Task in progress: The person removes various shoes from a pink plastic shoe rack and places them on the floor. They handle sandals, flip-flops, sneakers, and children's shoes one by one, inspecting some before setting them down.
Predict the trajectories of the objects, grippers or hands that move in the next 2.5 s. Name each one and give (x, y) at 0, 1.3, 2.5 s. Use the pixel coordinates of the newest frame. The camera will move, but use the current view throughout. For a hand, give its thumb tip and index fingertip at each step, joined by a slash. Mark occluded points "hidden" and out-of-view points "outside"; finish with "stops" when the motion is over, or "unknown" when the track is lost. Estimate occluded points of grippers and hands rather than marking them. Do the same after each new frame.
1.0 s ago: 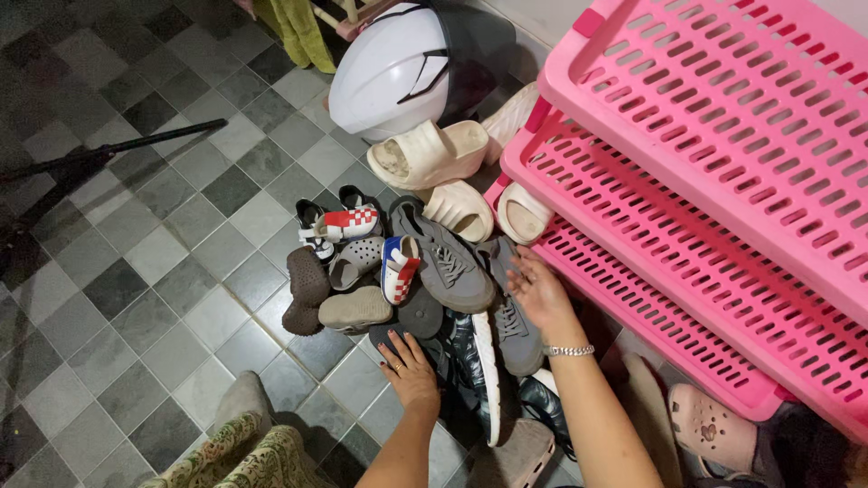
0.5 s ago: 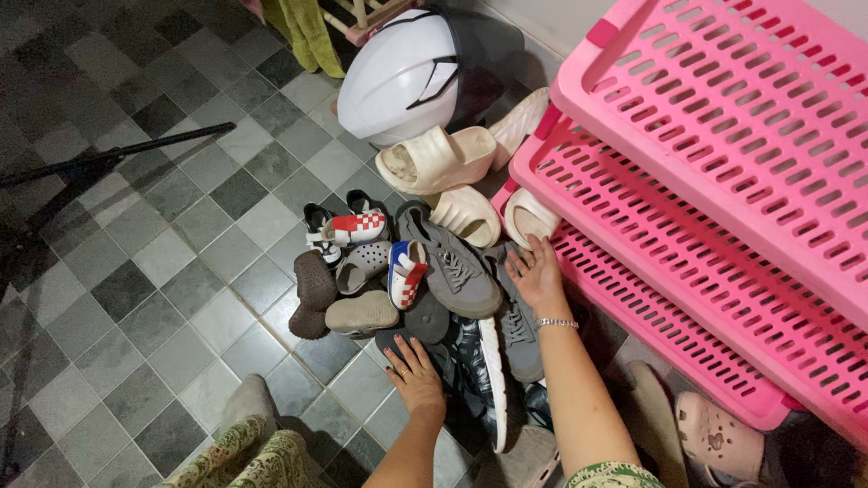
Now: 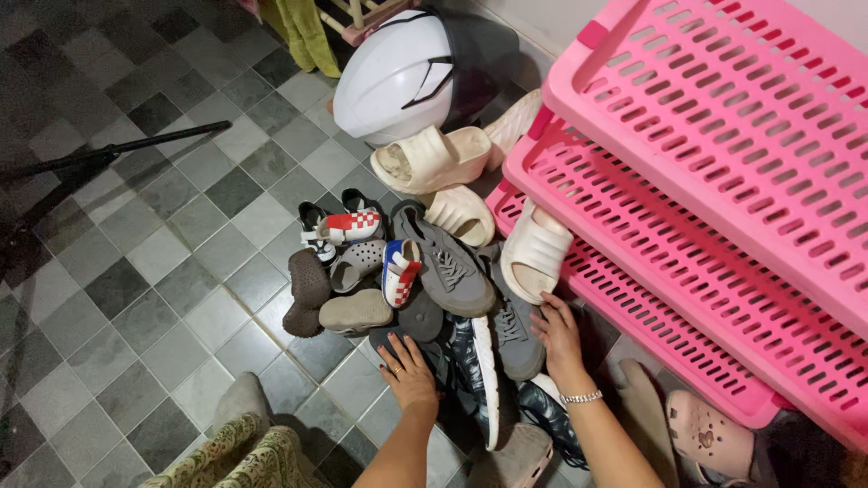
cream slide sandal: (536, 252) (510, 289) (456, 236)
left hand: (423, 382)/(406, 341) (413, 365)/(403, 332) (417, 366)/(404, 331)
right hand: (547, 312)/(544, 298) (517, 346)/(513, 345) (571, 312)/(555, 303)

